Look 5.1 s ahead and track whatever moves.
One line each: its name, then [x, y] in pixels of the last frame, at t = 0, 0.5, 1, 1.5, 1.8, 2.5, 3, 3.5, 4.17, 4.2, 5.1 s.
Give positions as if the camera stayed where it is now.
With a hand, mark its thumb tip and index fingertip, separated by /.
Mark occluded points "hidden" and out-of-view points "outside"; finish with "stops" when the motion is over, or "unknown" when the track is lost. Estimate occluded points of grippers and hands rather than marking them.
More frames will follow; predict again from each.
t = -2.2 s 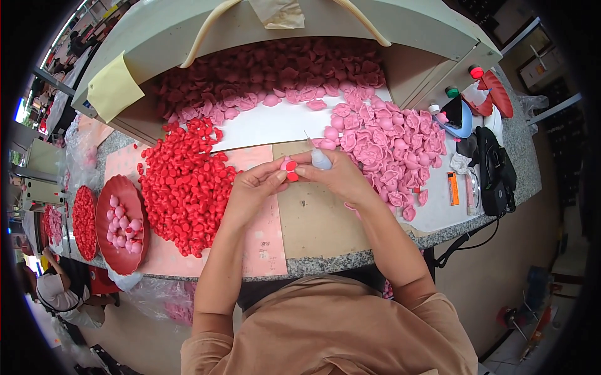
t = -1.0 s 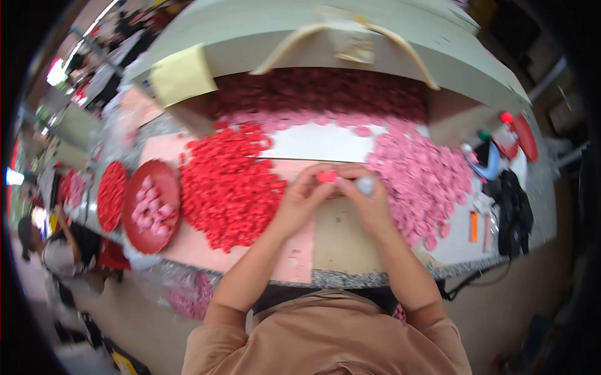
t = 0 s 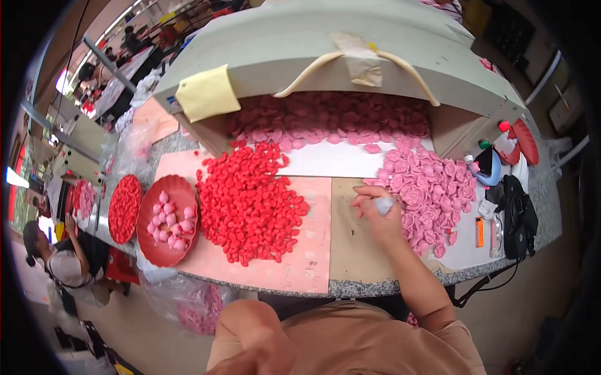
small glue bottle with needle tip: [383, 204] [418, 199] [425, 184] [370, 202] [371, 202] [368, 200] [336, 199] [322, 175] [299, 171] [290, 166] [367, 174]
pink plastic half shell: hidden hidden hidden [343, 191] [344, 188] [326, 189] [366, 285] [364, 288] [365, 290] [364, 290] [359, 290]
left hand: outside [357, 345]/[362, 347] [382, 149]/[383, 145] [346, 200]/[346, 183] [346, 197]/[349, 181] [316, 190]/[326, 176] [358, 287]/[380, 284] [355, 290]/[378, 288] [359, 291]/[380, 290] [357, 290]/[379, 289] [352, 288]/[374, 288]
right hand: [362, 200]/[357, 192] [404, 188]/[391, 178] [409, 172]/[403, 168] [352, 199]/[352, 195] [354, 200]/[353, 200] [354, 205]/[359, 197] [318, 205]/[320, 199] [305, 183]/[310, 176] [296, 184]/[282, 177] [286, 179]/[272, 172] [343, 185]/[337, 176]

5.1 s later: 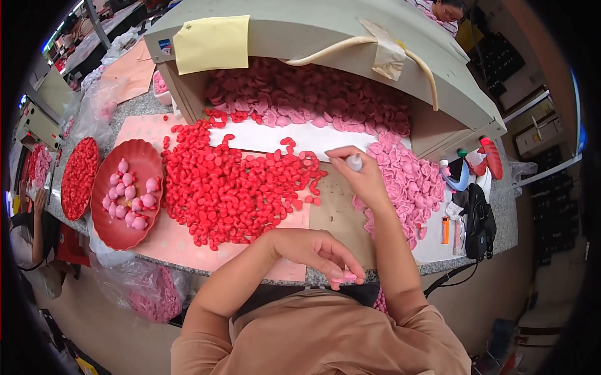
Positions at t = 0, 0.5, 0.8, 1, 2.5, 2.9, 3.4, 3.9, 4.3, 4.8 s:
small glue bottle with needle tip: [354, 162] [327, 200] [360, 179] [351, 184] [349, 180] [353, 180] [353, 179] [350, 181] [344, 185] [341, 189]
pink plastic half shell: [346, 277] [273, 209] [295, 163] [312, 174] [311, 176] [319, 176] [320, 179] [319, 179] stops
red plastic feet piece: hidden hidden [338, 173] [330, 172] [324, 177] [328, 174] [328, 175] [328, 174] [324, 177] [322, 181]
left hand: [340, 276]/[360, 275] [254, 207]/[278, 194] [283, 164]/[295, 146] [303, 174]/[311, 157] [305, 176]/[311, 161] [314, 177]/[319, 162] [315, 179]/[320, 165] [313, 179]/[318, 169] [315, 182]/[313, 179] [314, 184]/[308, 184]
right hand: [328, 170]/[323, 160] [315, 206]/[314, 195] [342, 175]/[335, 173] [331, 178]/[327, 166] [330, 177]/[323, 166] [331, 177]/[326, 164] [331, 177]/[323, 166] [329, 180]/[322, 171] [324, 182]/[319, 175] [320, 187]/[316, 180]

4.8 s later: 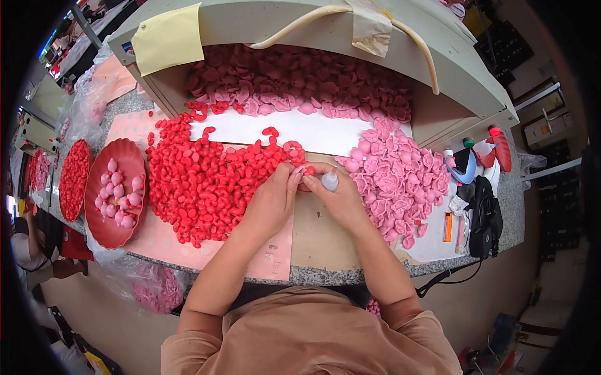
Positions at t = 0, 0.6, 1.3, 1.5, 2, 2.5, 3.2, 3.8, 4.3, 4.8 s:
left hand: [298, 176]/[292, 175] [297, 176]/[293, 174] [303, 174]/[301, 177] [298, 172]/[296, 177] [295, 175]/[290, 181] [295, 176]/[291, 179] [293, 175]/[289, 182] [298, 175]/[291, 182] [302, 179]/[300, 185] [299, 177]/[296, 183]

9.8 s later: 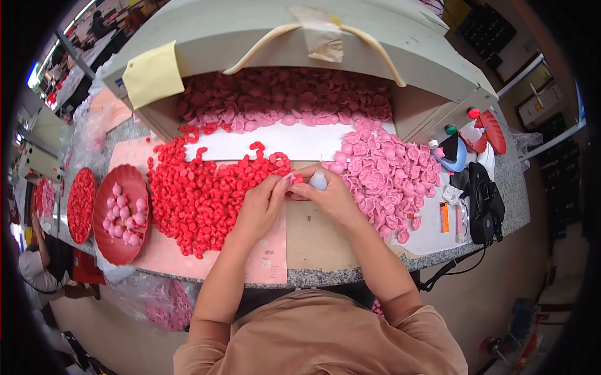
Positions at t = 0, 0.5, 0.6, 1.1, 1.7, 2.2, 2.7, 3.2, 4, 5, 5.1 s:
small glue bottle with needle tip: [318, 180] [338, 195] [328, 196] [315, 184] [308, 189] [316, 183] [312, 185] [310, 190] [309, 186] [306, 186] [306, 183]
red plastic feet piece: [297, 179] [310, 200] [300, 204] [289, 185] [285, 182] [292, 181] [290, 181] [289, 184] [290, 185] [285, 184] [285, 181]
pink plastic half shell: hidden hidden hidden [293, 122] [284, 153] [277, 182] [281, 181] [281, 184] [282, 185] [277, 189] [277, 186]
left hand: [281, 182]/[283, 189] [337, 142]/[337, 131] [313, 132]/[314, 117] [297, 131]/[291, 125] [274, 180]/[277, 164] [274, 181]/[274, 177] [278, 185]/[278, 179] [280, 186]/[278, 189] [280, 187]/[278, 195] [274, 180]/[275, 193] [273, 179]/[275, 193]
right hand: [295, 186]/[293, 177] [310, 212]/[301, 196] [304, 215]/[295, 197] [292, 195]/[286, 180] [286, 191]/[287, 178] [292, 187]/[291, 176] [291, 187]/[285, 181] [289, 190]/[284, 182] [290, 189]/[283, 185] [286, 189]/[280, 184] [285, 188]/[279, 184]

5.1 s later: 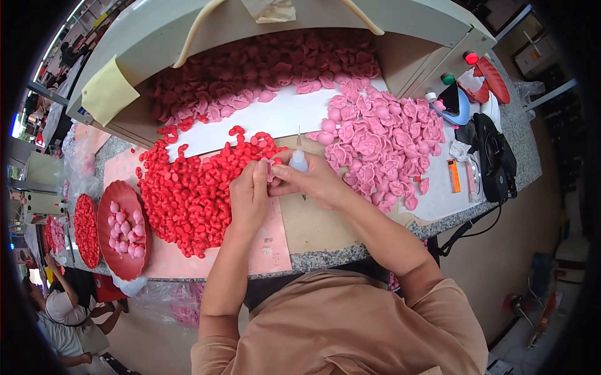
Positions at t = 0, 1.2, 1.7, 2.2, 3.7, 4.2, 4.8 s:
small glue bottle with needle tip: [299, 161] [318, 146] [327, 140] [317, 151] stops
red plastic feet piece: [276, 163] [261, 175] [269, 170] stops
pink plastic half shell: [268, 170] [268, 166] [280, 169] stops
left hand: [262, 163]/[268, 177] [239, 161]/[264, 150] [258, 164]/[283, 155] stops
right hand: [277, 171]/[270, 166] [310, 155]/[312, 147] [322, 138]/[324, 134] [304, 154]/[315, 146] [301, 159]/[313, 149] [301, 161]/[312, 155] [302, 158]/[314, 150]

